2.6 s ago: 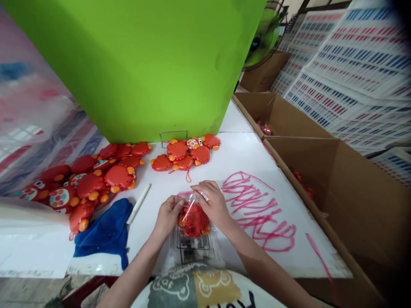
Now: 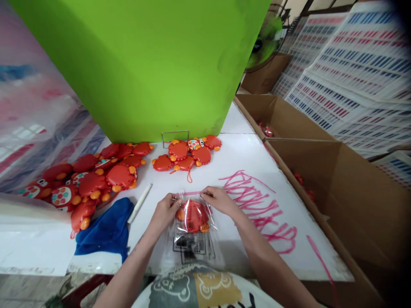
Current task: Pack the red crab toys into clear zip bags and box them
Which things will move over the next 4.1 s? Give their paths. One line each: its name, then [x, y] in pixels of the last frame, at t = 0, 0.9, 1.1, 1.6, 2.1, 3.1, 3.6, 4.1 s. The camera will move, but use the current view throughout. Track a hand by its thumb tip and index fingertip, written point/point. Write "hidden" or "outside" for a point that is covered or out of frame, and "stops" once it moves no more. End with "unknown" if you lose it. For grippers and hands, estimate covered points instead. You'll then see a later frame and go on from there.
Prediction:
red crab toy: [193, 216] [196, 213] [207, 209] [335, 176] hidden hidden hidden hidden
red crab toy: [185, 163] [185, 163] [185, 163] [185, 163] [185, 163] [193, 189] [191, 202] [190, 206]
clear zip bag: [194, 214] [193, 211] [199, 207] [334, 177] hidden hidden hidden hidden
left hand: [183, 200]/[180, 201] [173, 203]/[172, 206] [180, 199]/[179, 197] [188, 205]/[187, 201] [190, 207]/[189, 208] [188, 205]/[190, 203] [187, 202]/[189, 202] [188, 207]/[188, 209]
right hand: [203, 195]/[204, 199] [214, 188]/[210, 191] [218, 187]/[219, 196] [231, 166]/[230, 161] [186, 166]/[194, 156] [197, 185]/[191, 179] [198, 185]/[196, 188] [202, 202]/[196, 190]

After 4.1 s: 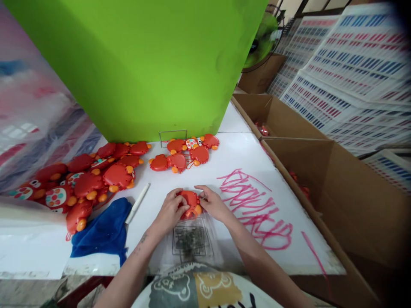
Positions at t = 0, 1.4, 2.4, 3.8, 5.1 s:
red crab toy: [189, 204] [195, 214] [190, 216] [196, 219] [311, 166]
clear zip bag: [191, 229] [194, 213] [190, 216] [194, 214] [315, 167]
left hand: [186, 206]/[187, 208] [186, 200]/[186, 200] [179, 200]/[180, 198] [182, 199]/[183, 195] [187, 229]/[189, 211]
right hand: [200, 200]/[195, 189] [204, 188]/[202, 180] [231, 168]/[226, 166] [207, 197]/[204, 196] [254, 165]/[258, 153]

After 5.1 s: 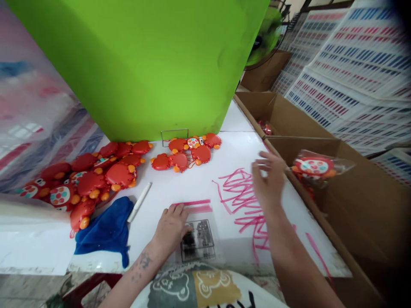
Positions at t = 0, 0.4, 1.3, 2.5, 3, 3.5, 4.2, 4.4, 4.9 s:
red crab toy: [179, 161] [179, 159] [206, 195] [193, 212] [194, 226] [196, 226] [195, 223] stops
clear zip bag: [196, 235] [196, 235] [196, 237] [195, 233] [194, 227] [196, 230] [194, 223] [194, 222] [193, 220]
pink peel-off strip: hidden hidden hidden hidden [191, 199] [201, 192] [210, 186] [220, 181] hidden
left hand: [188, 229]/[190, 210] [192, 217]/[189, 209] [190, 214]/[186, 199] [192, 213]/[192, 214] [180, 204]/[175, 194] [187, 207]/[190, 202] [180, 208]/[184, 204] [178, 208]/[182, 205] [182, 206]/[181, 211]
right hand: [255, 164]/[260, 153] [169, 168]/[170, 153] [208, 194]/[203, 180] [206, 202]/[198, 193] [208, 198]/[204, 189] [193, 201]/[185, 191] [220, 175]/[215, 174] [229, 169]/[225, 167] [216, 186]/[214, 183]

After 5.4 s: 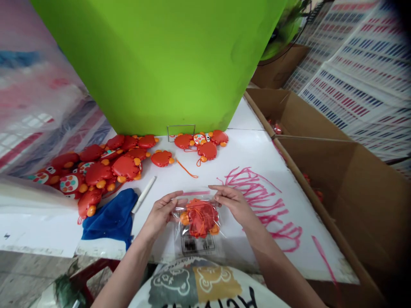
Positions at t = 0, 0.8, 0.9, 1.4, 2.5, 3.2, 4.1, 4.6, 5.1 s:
red crab toy: [200, 217] [220, 198] [250, 175] hidden hidden hidden hidden hidden hidden
red crab toy: [162, 158] [162, 158] [162, 158] [162, 158] [176, 171] [196, 202] [200, 218] [200, 222] [199, 217]
clear zip bag: [198, 216] [210, 196] [246, 175] hidden hidden hidden hidden hidden hidden
clear zip bag: hidden [196, 231] [196, 231] [196, 231] [196, 231] [198, 229] [198, 218] [200, 226] [198, 217]
pink peel-off strip: hidden hidden hidden hidden hidden hidden [196, 191] [204, 185] [211, 181]
left hand: [179, 200]/[182, 195] [180, 193]/[180, 194] [185, 199]/[184, 199] [193, 206]/[190, 203] [193, 209]/[196, 205] [193, 205]/[194, 204] [185, 199]/[180, 188] [191, 202]/[195, 197] [187, 200]/[190, 199]
right hand: [215, 197]/[209, 190] [235, 184]/[235, 191] [274, 176]/[267, 178] [194, 177]/[197, 176] [177, 172]/[177, 158] [197, 191]/[191, 187] [211, 190]/[207, 183] [193, 196]/[182, 186] [219, 172]/[214, 171]

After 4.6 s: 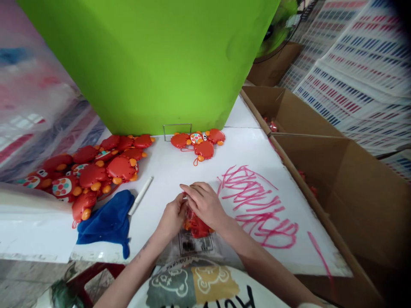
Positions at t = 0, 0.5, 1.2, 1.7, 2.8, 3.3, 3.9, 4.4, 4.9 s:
red crab toy: [198, 222] [197, 217] [195, 215] [193, 212] [213, 207] [318, 174] hidden hidden hidden
red crab toy: [204, 150] [204, 150] [204, 150] [204, 150] [204, 150] [204, 150] [202, 163] [209, 195] [195, 209]
clear zip bag: [197, 227] [196, 217] [193, 214] [193, 211] [211, 207] [316, 175] hidden hidden hidden
pink peel-off strip: [202, 185] [208, 180] [216, 170] [216, 169] [216, 169] [216, 169] hidden hidden hidden
left hand: [188, 202]/[192, 197] [184, 200]/[188, 199] [181, 198]/[183, 199] [177, 196]/[181, 191] [181, 196]/[180, 207] [194, 209]/[189, 207] [195, 214]/[190, 211] [193, 213]/[195, 206] [192, 210]/[193, 209]
right hand: [190, 196]/[179, 187] [217, 170]/[212, 170] [216, 175]/[214, 174] [206, 194]/[201, 189] [230, 191]/[225, 194] [243, 157]/[245, 151] [205, 162]/[207, 156] [219, 192]/[212, 182] [191, 197]/[184, 194]

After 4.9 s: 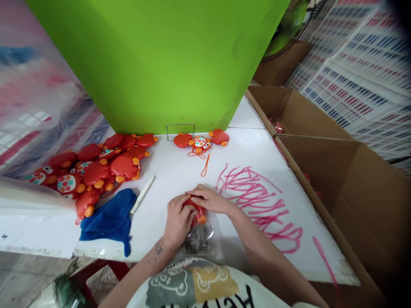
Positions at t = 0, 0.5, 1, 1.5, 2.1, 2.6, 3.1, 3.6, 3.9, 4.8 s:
red crab toy: [196, 210] [196, 217] [196, 221] [196, 225] [197, 222] [200, 223] [196, 222] [196, 217] [196, 213] [247, 170]
clear zip bag: [198, 233] [197, 231] [196, 223] [196, 230] [197, 223] [199, 223] [195, 220] [195, 215] [194, 212] [250, 171]
pink peel-off strip: hidden hidden [194, 192] hidden hidden hidden [222, 174] hidden hidden hidden
left hand: [194, 211]/[195, 210] [190, 213]/[190, 215] [185, 202]/[182, 194] [187, 204]/[192, 200] [188, 203]/[192, 196] [189, 204]/[196, 200] [184, 201]/[188, 197] [183, 198]/[186, 197] [180, 197]/[182, 190] [183, 197]/[186, 203]
right hand: [193, 198]/[186, 194] [205, 199]/[197, 189] [210, 193]/[205, 183] [189, 198]/[177, 187] [200, 194]/[195, 186] [196, 194]/[191, 185] [236, 158]/[245, 151] [205, 198]/[202, 196] [209, 194]/[205, 190] [275, 168]/[275, 163]

